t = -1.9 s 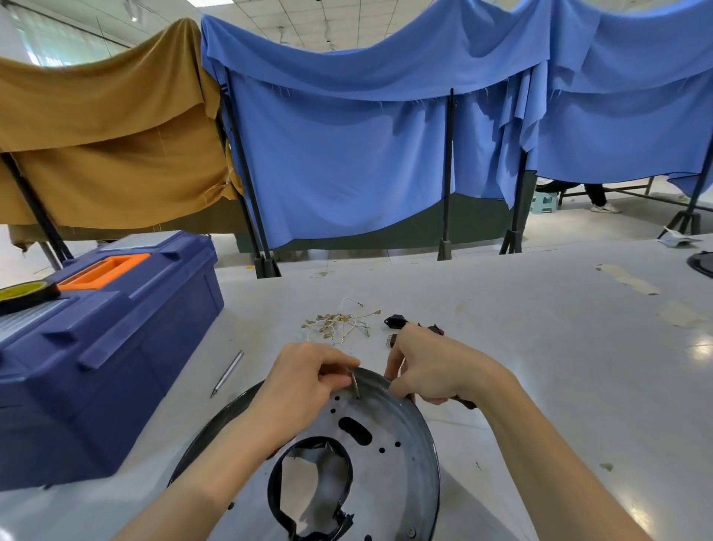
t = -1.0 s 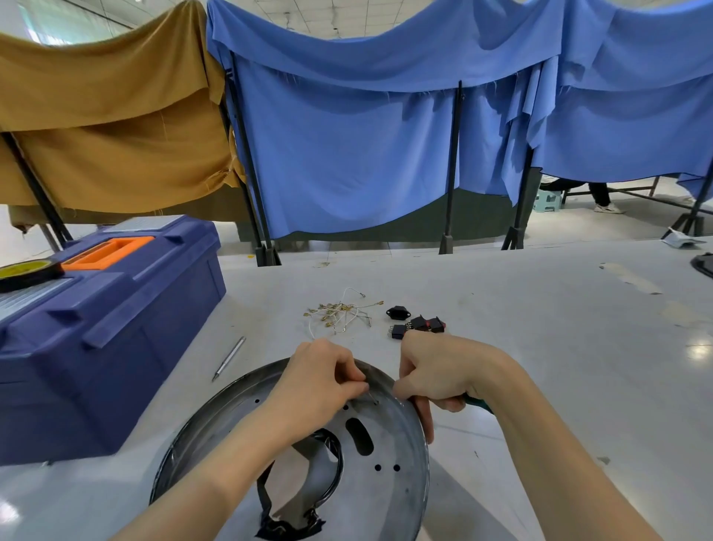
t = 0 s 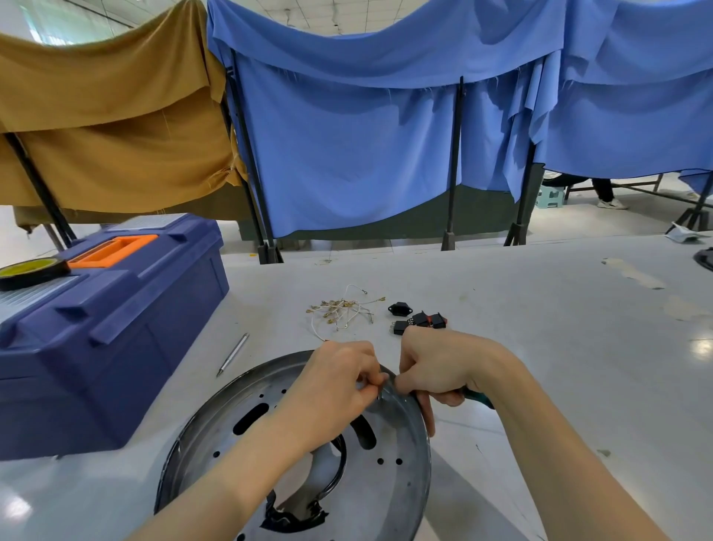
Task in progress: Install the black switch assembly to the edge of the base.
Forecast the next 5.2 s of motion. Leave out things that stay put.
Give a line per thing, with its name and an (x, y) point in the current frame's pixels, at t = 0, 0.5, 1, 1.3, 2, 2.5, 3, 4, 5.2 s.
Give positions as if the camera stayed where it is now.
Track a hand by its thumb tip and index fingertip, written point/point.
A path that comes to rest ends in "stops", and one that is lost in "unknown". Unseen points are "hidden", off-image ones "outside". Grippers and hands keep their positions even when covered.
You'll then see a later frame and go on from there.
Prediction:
round black metal base: (295, 458) (296, 460) (282, 437) (272, 435) (281, 433) (277, 435) (274, 435) (273, 436) (285, 379)
green-handled screwdriver: (480, 398) (476, 403) (473, 409) (496, 380) (553, 426) hidden hidden hidden (458, 376)
left hand: (381, 376)/(378, 386) (354, 387)/(376, 357) (345, 371)/(348, 366) (344, 371)/(340, 386) (350, 375)/(352, 381) (430, 454)/(391, 375) (371, 443)/(379, 385) (352, 442)/(367, 385) (330, 300)/(331, 292)
right hand: (405, 383)/(421, 391) (406, 380)/(424, 392) (408, 386)/(419, 400) (416, 332)/(427, 358) (439, 369)/(434, 362) (435, 361)/(435, 360) (438, 361)/(441, 365) (437, 363)/(440, 367) (389, 321)/(397, 321)

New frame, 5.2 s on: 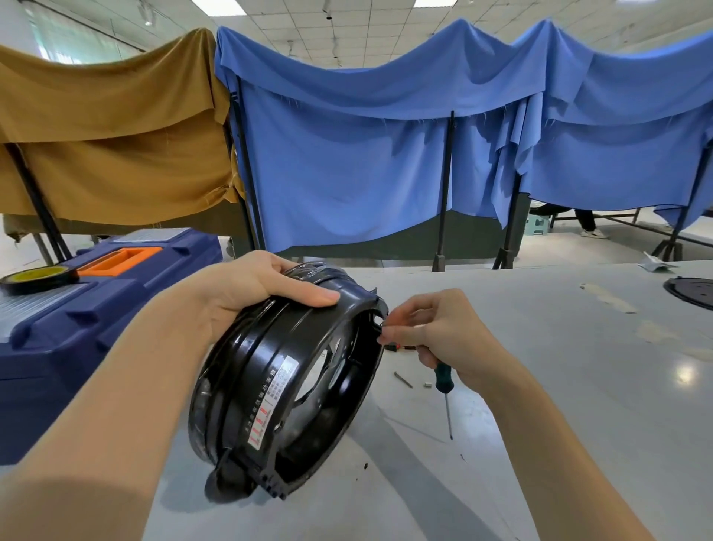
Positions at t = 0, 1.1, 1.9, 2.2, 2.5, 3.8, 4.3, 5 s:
round black metal base: (287, 382) (286, 380) (286, 385) (288, 383) (275, 382) (279, 443) (289, 450) (289, 454)
green-handled screwdriver: (444, 385) hidden hidden hidden hidden (474, 386) (468, 385) (480, 374)
left hand: (331, 310)/(330, 304) (331, 306)/(331, 303) (334, 319)/(331, 313) (347, 330)/(347, 312) (351, 342)/(344, 314) (386, 428)/(387, 403) (395, 448)/(394, 394) (397, 459)/(395, 402)
right hand: (382, 332)/(390, 333) (376, 309)/(384, 308) (377, 302)/(391, 304) (385, 306)/(402, 304) (369, 327)/(381, 285) (384, 421)/(387, 379) (388, 449)/(399, 413) (397, 415)/(396, 388)

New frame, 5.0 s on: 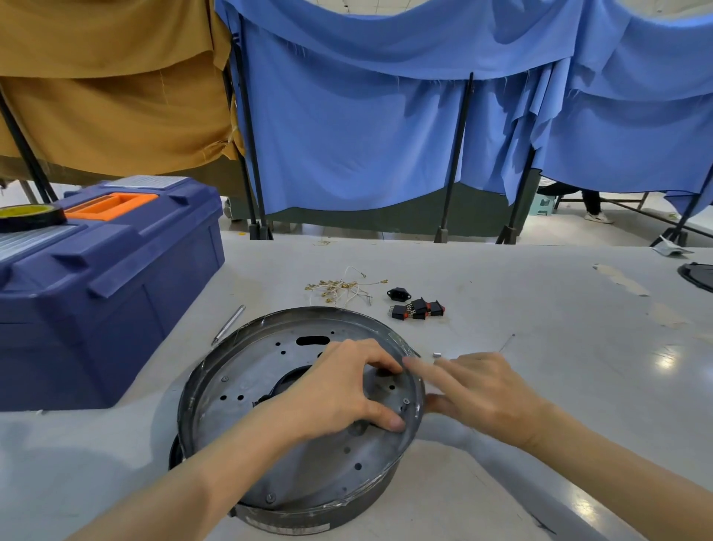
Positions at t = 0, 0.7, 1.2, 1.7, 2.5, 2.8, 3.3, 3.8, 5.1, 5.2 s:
green-handled screwdriver: (504, 347) (454, 338) (455, 338) (446, 327) (428, 320) (426, 313) (435, 316) stops
left hand: (409, 428)/(407, 370) (407, 427)/(403, 374) (408, 426)/(404, 373) (409, 426)/(405, 370) (420, 393)/(419, 352) (447, 339)/(445, 336) (437, 330)/(438, 326) (432, 330)/(444, 338) (441, 340)/(437, 325) (430, 335)/(437, 323)
right hand: (411, 384)/(411, 357) (507, 206)/(481, 263) (490, 212)/(476, 263) (471, 223)/(449, 263) (392, 274)/(439, 295) (386, 269)/(456, 305) (385, 287)/(455, 295) (390, 276)/(446, 287) (404, 269)/(437, 288) (395, 262)/(448, 294)

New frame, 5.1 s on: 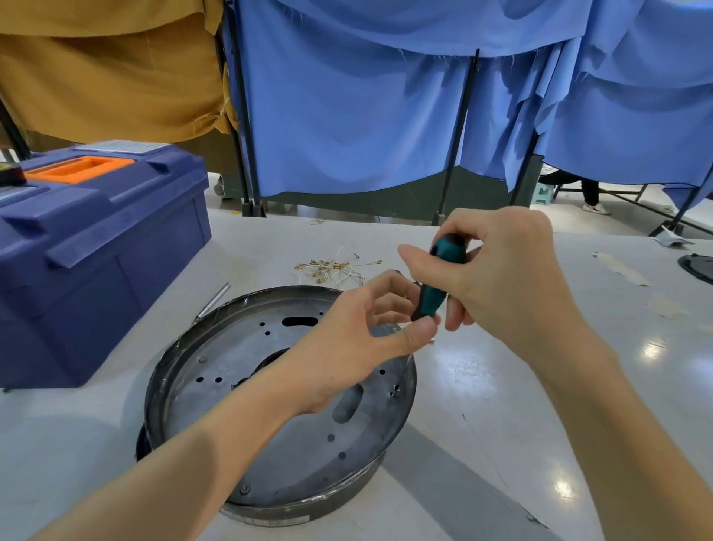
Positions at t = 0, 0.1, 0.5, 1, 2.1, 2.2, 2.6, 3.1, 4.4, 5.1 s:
left hand: (437, 323)/(433, 307) (425, 318)/(432, 305) (434, 326)/(438, 320) (428, 324)/(437, 307) (412, 314)/(435, 318) (415, 315)/(435, 316) (423, 320)/(441, 327) (417, 316)/(434, 314) (429, 324)/(443, 331) (421, 314)/(435, 307)
right hand: (398, 244)/(435, 266) (389, 236)/(447, 273) (389, 249)/(415, 258) (377, 252)/(431, 272) (397, 248)/(425, 251) (408, 254)/(414, 255) (387, 241)/(431, 267) (378, 251)/(431, 280) (386, 252)/(436, 268) (393, 256)/(416, 254)

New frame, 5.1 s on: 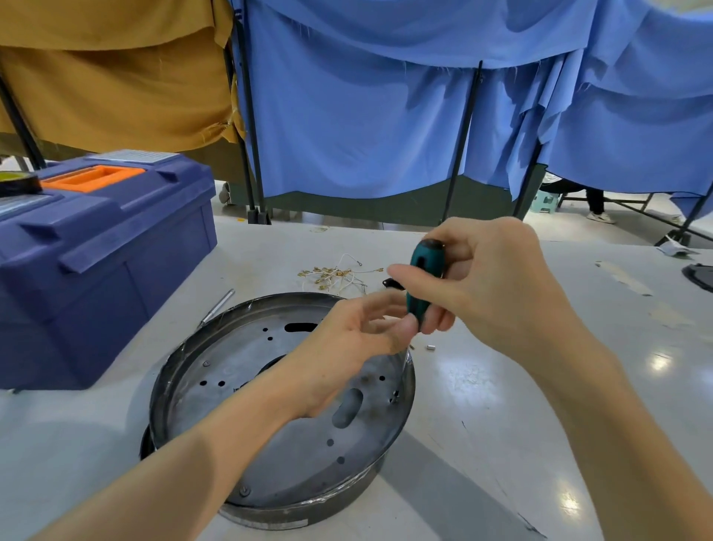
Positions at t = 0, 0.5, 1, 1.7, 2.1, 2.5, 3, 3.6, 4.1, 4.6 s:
green-handled screwdriver: (417, 305) (420, 301) (411, 305) (418, 309) (422, 312) (425, 312) (416, 311) (421, 310) (427, 310) (425, 317)
left hand: (419, 321)/(434, 314) (425, 315)/(432, 311) (403, 310)/(425, 318) (410, 317)/(430, 319) (413, 314)/(437, 322) (415, 324)/(439, 331) (409, 316)/(432, 323) (424, 328)/(432, 317) (424, 331)/(436, 329) (429, 333)/(441, 336)
right hand: (392, 264)/(415, 263) (392, 253)/(423, 259) (401, 257)/(404, 238) (382, 260)/(399, 257) (388, 257)/(406, 266) (390, 263)/(404, 258) (397, 269)/(402, 256) (383, 259)/(427, 271) (400, 252)/(440, 275) (372, 263)/(439, 293)

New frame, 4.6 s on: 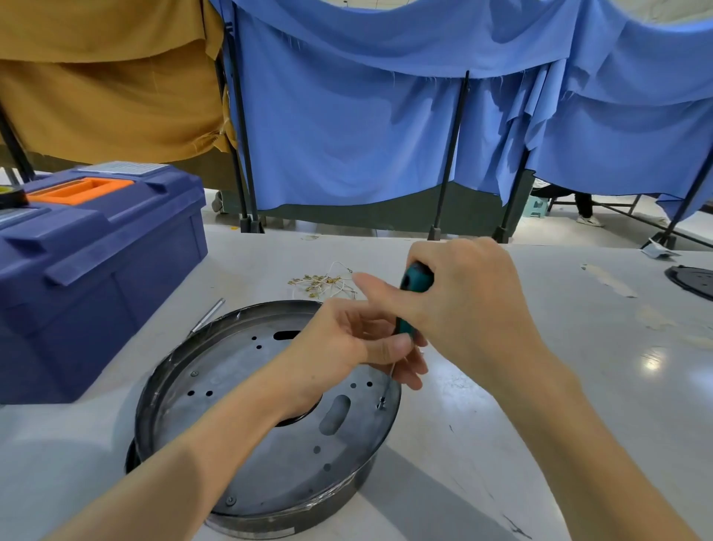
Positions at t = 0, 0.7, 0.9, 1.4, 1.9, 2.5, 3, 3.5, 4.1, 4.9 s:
green-handled screwdriver: (407, 323) (398, 322) (399, 323) (387, 310) (379, 310) (379, 305) (381, 308) (392, 314) stops
long silver screw: (380, 405) (371, 401) (368, 398) (365, 399) (363, 397) (362, 398) (362, 399) (362, 401) stops
left hand: (412, 338)/(424, 341) (390, 319)/(414, 337) (389, 319)/(414, 339) (390, 316)/(411, 338) (377, 316)/(399, 325) (388, 324)/(397, 311) (389, 330)/(397, 321) (384, 332)/(398, 325) (364, 444)/(366, 368) (369, 438)/(366, 364)
right hand: (353, 272)/(420, 299) (364, 277)/(394, 282) (374, 276)/(394, 288) (368, 268)/(380, 272) (359, 275)/(376, 269) (345, 264)/(386, 270) (342, 258)/(403, 267) (334, 266)/(398, 287) (365, 263)/(367, 259) (382, 245)/(392, 286)

